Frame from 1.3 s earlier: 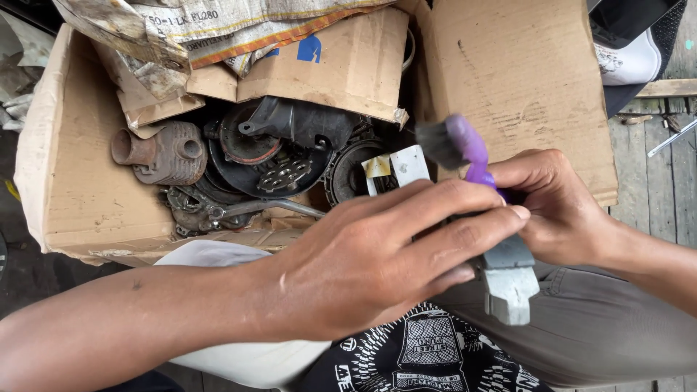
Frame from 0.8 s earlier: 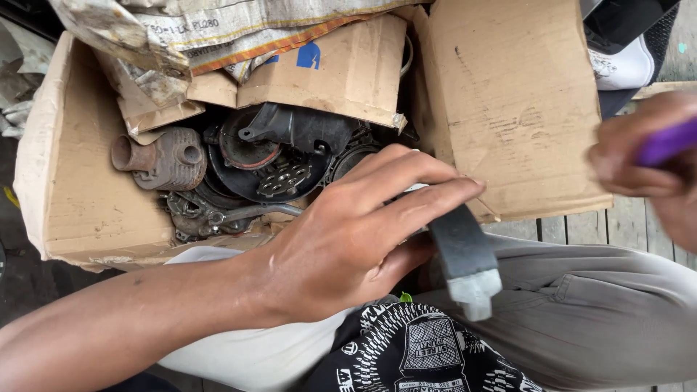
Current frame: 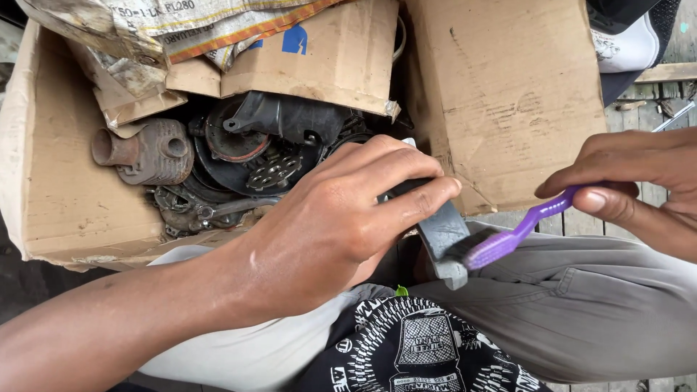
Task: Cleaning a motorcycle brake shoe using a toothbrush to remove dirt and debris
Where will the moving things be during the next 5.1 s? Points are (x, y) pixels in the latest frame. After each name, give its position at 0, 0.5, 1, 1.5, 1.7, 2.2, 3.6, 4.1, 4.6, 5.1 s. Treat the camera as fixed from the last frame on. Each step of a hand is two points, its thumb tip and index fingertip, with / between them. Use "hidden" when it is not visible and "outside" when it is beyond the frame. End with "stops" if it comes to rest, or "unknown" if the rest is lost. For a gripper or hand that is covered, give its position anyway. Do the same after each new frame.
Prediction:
purple toothbrush: (525, 226) (535, 232) (515, 244) (542, 224) (517, 242) (521, 257) (547, 208) (547, 210) (565, 191) (582, 189)
grey metal brake shoe: (441, 226) (445, 237) (453, 255) (457, 252) (456, 255) (463, 249) (463, 230) (466, 233) (473, 236) (473, 241)
left hand: (407, 198)/(451, 187) (418, 203)/(449, 197) (442, 211)/(446, 216) (436, 216)/(460, 212) (437, 219)/(459, 209) (441, 223)/(460, 202) (419, 204)/(458, 178) (442, 207)/(463, 180) (450, 214)/(467, 188) (447, 214)/(463, 188)
right hand: (573, 195)/(539, 189) (566, 231)/(543, 175) (532, 257)/(517, 195) (562, 216)/(541, 159) (532, 246)/(518, 184) (537, 262)/(517, 200) (572, 201)/(555, 151) (571, 207)/(559, 151) (586, 188)/(582, 126) (609, 182)/(597, 125)

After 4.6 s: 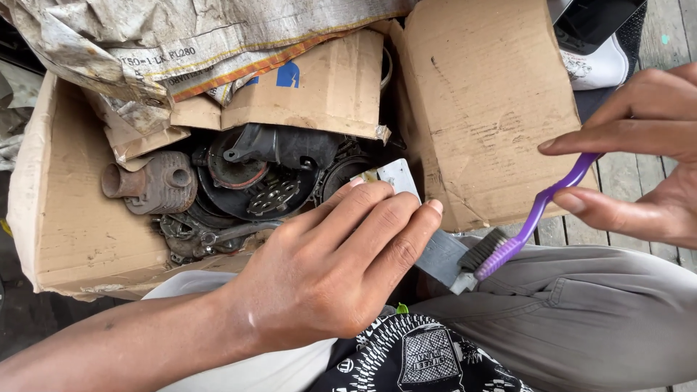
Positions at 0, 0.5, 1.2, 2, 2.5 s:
purple toothbrush: (538, 207) (553, 204) (501, 249) (568, 214) (562, 212)
grey metal brake shoe: (439, 255) (437, 259) (438, 265) (442, 272) (438, 266)
left hand: (416, 235)/(432, 211) (413, 237)/(428, 211) (412, 250)/(432, 221) (425, 243)/(434, 223) (416, 241)/(429, 217)
right hand: (556, 203)/(547, 147) (576, 197)/(560, 145) (509, 251)/(503, 196) (598, 203)/(567, 138) (585, 205)/(563, 145)

